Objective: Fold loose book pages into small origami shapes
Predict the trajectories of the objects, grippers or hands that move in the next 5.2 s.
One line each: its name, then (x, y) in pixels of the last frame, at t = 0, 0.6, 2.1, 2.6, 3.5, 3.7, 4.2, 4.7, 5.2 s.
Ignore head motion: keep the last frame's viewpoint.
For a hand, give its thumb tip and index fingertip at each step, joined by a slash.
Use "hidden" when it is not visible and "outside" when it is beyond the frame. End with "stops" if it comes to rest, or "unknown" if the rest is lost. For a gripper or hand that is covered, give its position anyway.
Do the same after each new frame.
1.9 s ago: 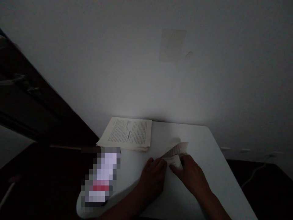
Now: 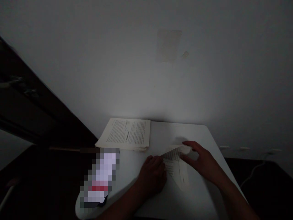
left hand: (164, 172)/(165, 170) (164, 172)/(167, 166) (166, 177)/(166, 176) (169, 180)/(167, 175) (169, 171)/(166, 173) (168, 170)/(166, 171) (169, 172)/(166, 172) (168, 173)/(166, 174) (169, 169)/(166, 169)
right hand: (183, 155)/(184, 144) (182, 152)/(183, 151) (183, 180)/(177, 177) (177, 176)/(183, 177) (179, 173)/(174, 172) (177, 172)/(173, 170) (176, 173)/(175, 174) (178, 174)/(175, 175) (174, 169)/(177, 172)

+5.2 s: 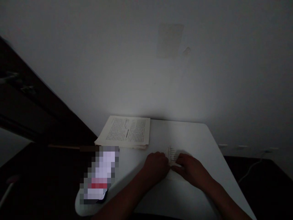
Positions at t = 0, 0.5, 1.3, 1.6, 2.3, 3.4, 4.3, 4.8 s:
folded book page: (172, 161) (171, 162) (171, 164) (171, 165) (170, 156) (169, 155) (169, 156) (172, 157)
left hand: (168, 167)/(165, 166) (166, 167)/(162, 164) (158, 165)/(155, 163) (157, 164)/(154, 161) (156, 155)/(152, 156) (151, 152)/(148, 155) (148, 154)/(148, 155) (168, 176)/(165, 157)
right hand: (173, 167)/(176, 169) (174, 167)/(178, 166) (181, 167)/(185, 169) (184, 167)/(188, 168) (181, 159)/(184, 162) (186, 157)/(190, 159) (187, 157)/(188, 156) (186, 157)/(190, 157)

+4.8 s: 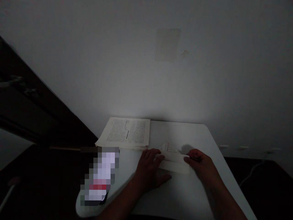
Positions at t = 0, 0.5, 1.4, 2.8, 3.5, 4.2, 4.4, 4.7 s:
folded book page: (171, 158) (173, 158) (172, 165) (171, 156) (171, 157) (172, 155) stops
left hand: (168, 176)/(165, 158) (158, 161)/(162, 159) (163, 161)/(159, 152) (166, 173)/(163, 177) (169, 171)/(170, 169) (171, 174)/(172, 172) (172, 174)/(172, 173) (174, 174)/(173, 171)
right hand: (185, 157)/(189, 157) (191, 154)/(188, 153) (179, 155)/(177, 151) (173, 166)/(168, 162) (177, 187)/(174, 175) (181, 175)/(177, 175) (180, 173)/(178, 174) (180, 172)/(178, 174)

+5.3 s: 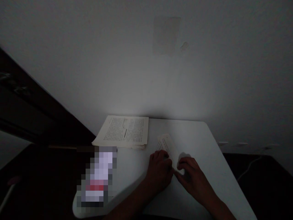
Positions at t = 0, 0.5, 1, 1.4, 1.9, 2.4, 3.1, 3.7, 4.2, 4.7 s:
folded book page: (172, 153) (172, 153) (172, 153) (176, 156) (173, 160) (173, 161) (173, 155) (175, 154) (177, 154) (177, 153)
left hand: (172, 171)/(171, 170) (172, 170)/(171, 170) (174, 179)/(176, 170) (189, 192)/(190, 172) (158, 167)/(164, 156) (162, 166)/(164, 167) (164, 162)/(163, 162) (162, 160)/(162, 161) (163, 170)/(168, 160) (165, 173)/(169, 160)
right hand: (177, 173)/(178, 171) (179, 173)/(178, 173) (186, 169)/(183, 168) (186, 166)/(182, 162) (176, 174)/(179, 163) (180, 175)/(176, 171) (173, 170)/(170, 171) (172, 170)/(165, 162) (171, 166)/(167, 159) (171, 166)/(167, 158)

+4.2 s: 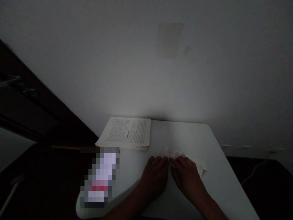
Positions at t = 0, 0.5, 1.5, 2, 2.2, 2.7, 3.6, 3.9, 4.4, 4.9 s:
folded book page: (179, 156) (180, 156) (180, 167) (183, 175) (183, 170) (180, 170) (171, 160) stops
left hand: (166, 172)/(171, 162) (168, 175)/(172, 162) (168, 175)/(171, 163) (167, 172)/(169, 163) (168, 175)/(170, 172) (174, 181)/(173, 175) (161, 167)/(166, 159) (169, 174)/(167, 159) (155, 169)/(163, 155) (160, 167)/(164, 167)
right hand: (174, 169)/(170, 161) (174, 168)/(169, 160) (185, 159)/(183, 148) (186, 158)/(185, 159) (189, 156)/(188, 153) (192, 166)/(188, 162) (182, 175)/(179, 164) (181, 173)/(176, 167) (185, 172)/(180, 167) (187, 170)/(181, 166)

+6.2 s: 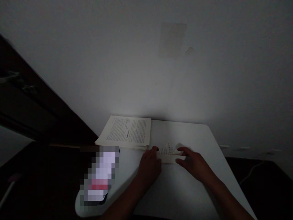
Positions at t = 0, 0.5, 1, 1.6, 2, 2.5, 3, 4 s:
folded book page: (169, 154) (169, 154) (169, 154) (169, 155) (170, 155) (170, 156) (169, 156) (175, 168)
left hand: (158, 160)/(159, 152) (165, 162)/(160, 153) (158, 162)/(159, 153) (153, 162)/(155, 152) (153, 162)/(153, 154) (151, 162)/(149, 160) (151, 162)/(150, 161) (155, 165)/(158, 165)
right hand: (179, 159)/(178, 150) (170, 161)/(175, 147) (175, 162)/(175, 149) (183, 161)/(183, 153) (189, 162)/(190, 160) (189, 163)/(192, 163) (189, 164)/(189, 163) (197, 168)/(184, 161)

